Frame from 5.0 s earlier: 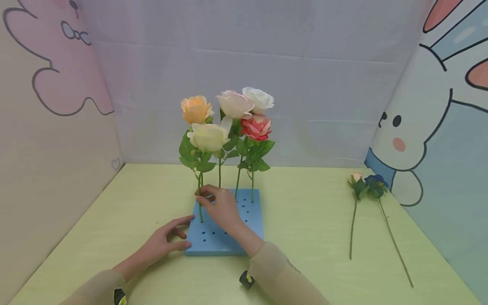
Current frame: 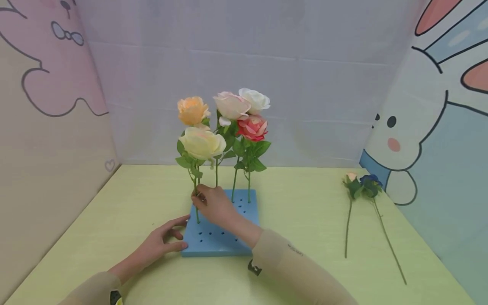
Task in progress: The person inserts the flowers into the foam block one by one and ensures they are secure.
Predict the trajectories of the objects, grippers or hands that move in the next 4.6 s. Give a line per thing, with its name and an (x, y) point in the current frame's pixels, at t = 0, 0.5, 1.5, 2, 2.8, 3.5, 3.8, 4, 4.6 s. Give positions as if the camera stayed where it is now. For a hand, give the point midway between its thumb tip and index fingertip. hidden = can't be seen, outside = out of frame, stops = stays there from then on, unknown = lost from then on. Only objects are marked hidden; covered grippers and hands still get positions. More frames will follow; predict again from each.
small peach rose: (351, 202) (351, 202) (351, 202) (351, 202) (351, 202) (342, 202) (337, 202) stops
right hand: (191, 199) (195, 199) (273, 188) (320, 195) (344, 208) (337, 210) (332, 208) stops

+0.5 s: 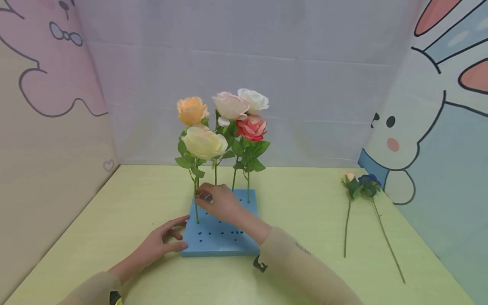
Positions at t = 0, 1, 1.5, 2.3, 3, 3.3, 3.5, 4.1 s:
small peach rose: (349, 202) (349, 202) (349, 202) (349, 202) (340, 201) (336, 201) stops
right hand: (195, 199) (272, 188) (319, 194) (343, 208) (336, 210) (331, 208) stops

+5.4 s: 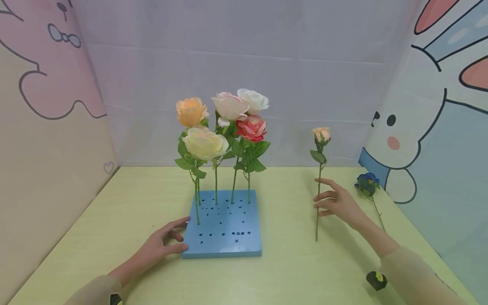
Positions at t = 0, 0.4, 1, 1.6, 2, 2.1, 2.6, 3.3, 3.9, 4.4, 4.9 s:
small peach rose: (319, 175) (312, 164) (278, 157) (245, 154) (231, 154) (228, 156) (222, 163) (220, 168) stops
right hand: (314, 190) (305, 187) (274, 192) (240, 189) (228, 188) (225, 189) (219, 193) (218, 202) stops

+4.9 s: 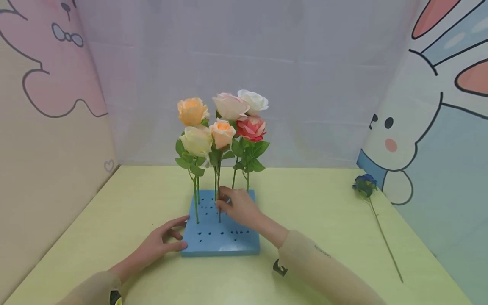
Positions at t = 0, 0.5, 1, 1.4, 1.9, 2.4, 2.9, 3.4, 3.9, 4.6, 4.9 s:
right hand: (216, 204) (216, 200) (217, 197) (217, 198) (215, 196) (216, 195) (225, 190) (273, 183) (330, 181) (369, 188) (373, 196)

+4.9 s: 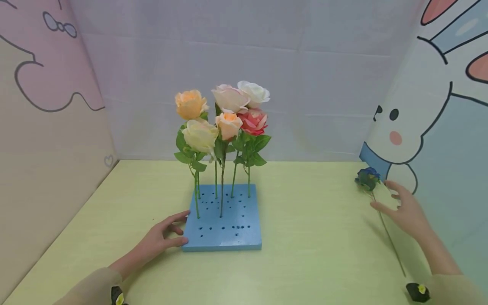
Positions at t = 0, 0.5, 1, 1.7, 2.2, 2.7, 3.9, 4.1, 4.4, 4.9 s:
dark blue rose: (376, 202) (376, 202) (374, 207) (373, 207) (364, 200) (354, 191) (307, 165) (298, 161) (281, 155) (258, 152)
right hand: (377, 191) (378, 206) (379, 212) (374, 211) (364, 205) (351, 194) (304, 177) (294, 176) (276, 173) (254, 171)

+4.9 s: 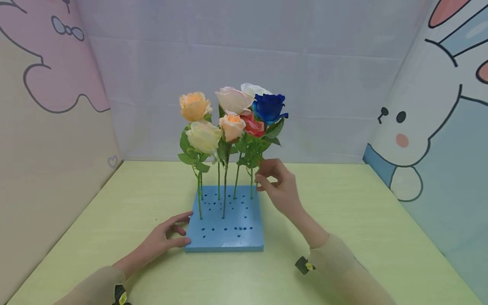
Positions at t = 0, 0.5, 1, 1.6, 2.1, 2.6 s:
dark blue rose: (261, 153) (252, 152) (249, 154) (248, 159) stops
right hand: (257, 173) (249, 170) (245, 172) (244, 175) (243, 177) (242, 180)

